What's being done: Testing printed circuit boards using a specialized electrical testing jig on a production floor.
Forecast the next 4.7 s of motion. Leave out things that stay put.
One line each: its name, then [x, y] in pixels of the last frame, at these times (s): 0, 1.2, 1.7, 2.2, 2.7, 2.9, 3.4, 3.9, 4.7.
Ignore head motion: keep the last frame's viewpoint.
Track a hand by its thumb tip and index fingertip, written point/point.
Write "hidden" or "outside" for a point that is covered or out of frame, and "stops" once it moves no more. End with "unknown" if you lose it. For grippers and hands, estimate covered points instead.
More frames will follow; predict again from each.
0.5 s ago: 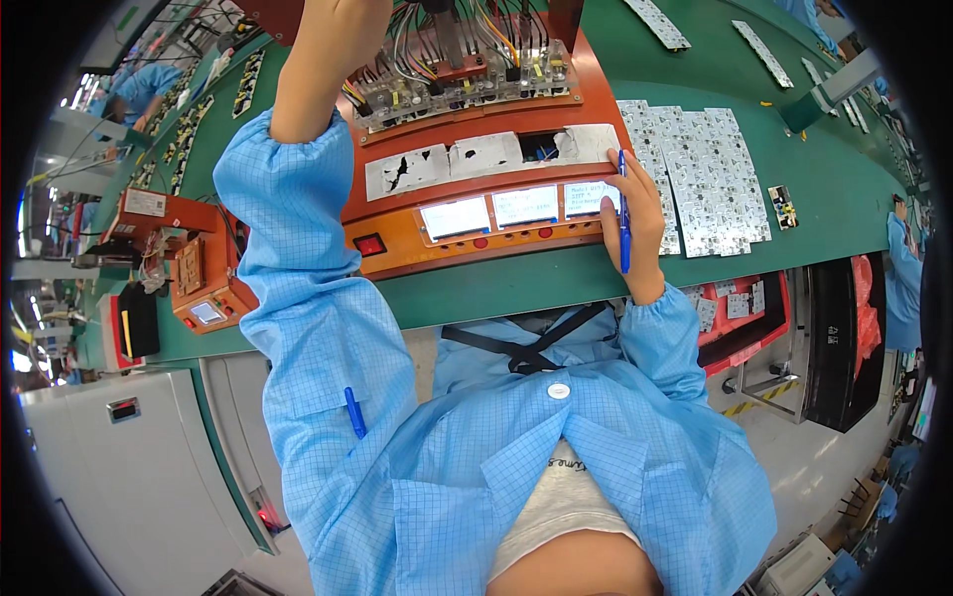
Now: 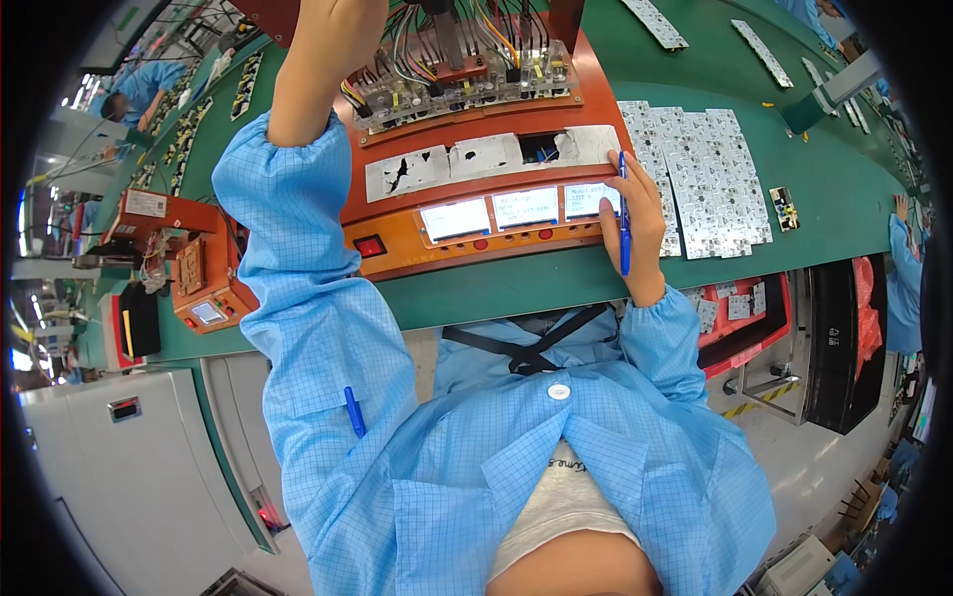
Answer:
blue pen: [624, 216] [622, 218] [607, 219] [604, 166] [582, 115] [592, 111] [631, 308] [680, 139] [674, 35]
circuit board strip with yellow components: [465, 98] [465, 98] [465, 98] [465, 98] [465, 98] [462, 88] [504, 264] [524, 284] [524, 284]
circuit board strip with yellow components: [654, 21] [654, 21] [654, 21] [654, 21] [654, 21] [654, 21] [654, 21] [654, 21] [623, 28]
right hand: [611, 198]/[611, 181] [613, 200]/[612, 186] [598, 202]/[604, 187] [584, 160]/[596, 135] [550, 118]/[570, 89] [553, 112]/[571, 86] [608, 299]/[618, 283] [666, 120]/[669, 100] [632, 29]/[625, 34]

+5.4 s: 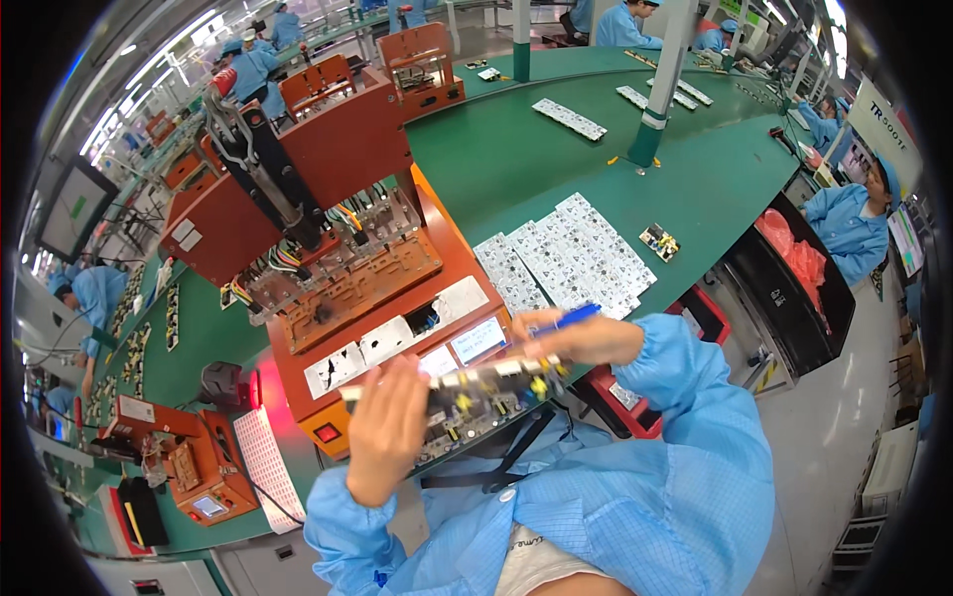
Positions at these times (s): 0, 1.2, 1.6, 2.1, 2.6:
blue pen: [567, 319] [440, 265] [446, 241] [460, 257] [490, 213]
circuit board strip with yellow components: [462, 384] [355, 281] [359, 269] [353, 287] [355, 284]
left hand: [420, 403]/[420, 375] [302, 354]/[285, 333] [311, 331]/[290, 314] [297, 345]/[285, 337] [313, 350]/[289, 333]
right hand: [523, 355]/[530, 342] [421, 267]/[434, 246] [426, 254]/[427, 227] [441, 268]/[440, 249] [449, 214]/[452, 206]

